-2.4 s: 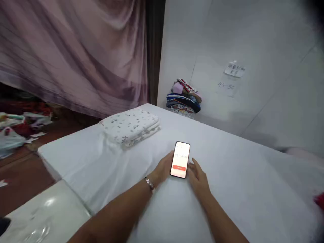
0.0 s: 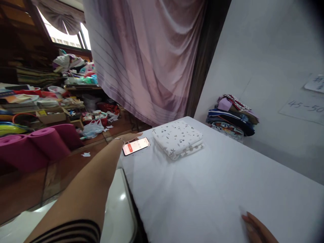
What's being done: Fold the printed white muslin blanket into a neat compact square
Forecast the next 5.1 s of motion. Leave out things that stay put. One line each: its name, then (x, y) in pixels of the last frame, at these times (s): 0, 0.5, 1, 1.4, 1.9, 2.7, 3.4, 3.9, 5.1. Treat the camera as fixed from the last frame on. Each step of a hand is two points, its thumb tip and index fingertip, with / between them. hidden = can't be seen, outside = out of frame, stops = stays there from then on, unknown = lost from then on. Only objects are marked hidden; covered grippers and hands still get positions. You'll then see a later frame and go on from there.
printed white muslin blanket: (177, 136) (177, 136) (177, 136) (178, 135) (195, 131) outside outside outside outside

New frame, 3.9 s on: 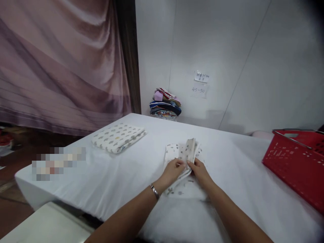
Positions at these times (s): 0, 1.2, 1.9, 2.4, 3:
printed white muslin blanket: (185, 169) (202, 178) (200, 173) (214, 171) (214, 179)
left hand: (186, 165)/(185, 165) (177, 165)/(178, 163) (177, 158)/(176, 160) (172, 162)/(174, 163) (177, 166)/(174, 163)
right hand: (187, 160)/(187, 162) (242, 174)/(241, 168) (198, 196)/(197, 192) unknown

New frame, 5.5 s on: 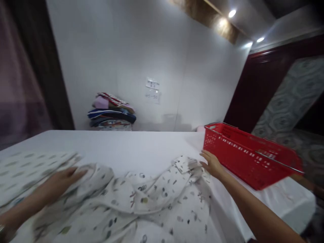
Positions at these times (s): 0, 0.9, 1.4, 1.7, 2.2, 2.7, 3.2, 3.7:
printed white muslin blanket: (137, 206) (142, 205) (138, 229) (119, 222) (134, 210) (136, 212) (146, 210) (159, 180)
red plastic basket: (249, 155) (257, 157) (221, 154) stops
left hand: (88, 170)/(84, 173) (94, 180)/(94, 184) (141, 158)/(138, 162) (65, 123)/(64, 128) (65, 169)/(62, 172) (33, 184)/(47, 173) (127, 199)/(132, 187) (137, 165)/(135, 162)
right hand: (203, 161)/(201, 155) (237, 144)/(237, 144) (124, 181)/(124, 171) (150, 171)/(149, 173) (174, 160)/(169, 139) (197, 187)/(198, 171) (191, 183)/(189, 183) (190, 117)/(191, 117)

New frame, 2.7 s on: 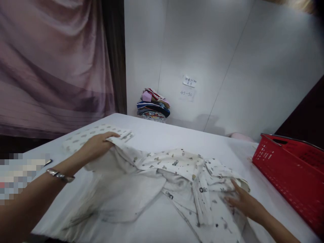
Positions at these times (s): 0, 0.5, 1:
printed white muslin blanket: (170, 189) (176, 192) (192, 171)
left hand: (115, 143)/(120, 138) (164, 176)/(167, 168) (177, 151)/(175, 148)
right hand: (228, 194)/(230, 178) (221, 186)/(219, 186) (233, 118)/(234, 118)

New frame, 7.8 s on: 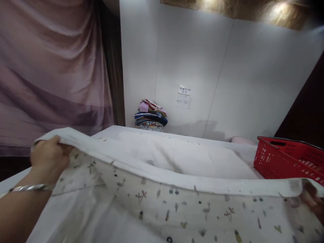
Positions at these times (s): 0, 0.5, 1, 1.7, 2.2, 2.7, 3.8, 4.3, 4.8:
printed white muslin blanket: hidden hidden (172, 164) (176, 163) (168, 193) (183, 190) (191, 186) (195, 185) (190, 183)

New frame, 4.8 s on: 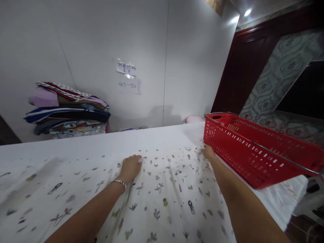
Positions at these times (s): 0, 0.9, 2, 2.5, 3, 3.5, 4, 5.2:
printed white muslin blanket: (147, 197) outside outside outside outside outside outside outside
left hand: (139, 162)/(141, 158) outside outside outside (161, 199)/(166, 182) (152, 201)/(157, 202) (136, 200)/(143, 196) (145, 182)/(142, 188)
right hand: (199, 146)/(200, 145) outside outside outside (231, 233)/(221, 217) (262, 187)/(254, 177) (276, 217)/(266, 200) unknown

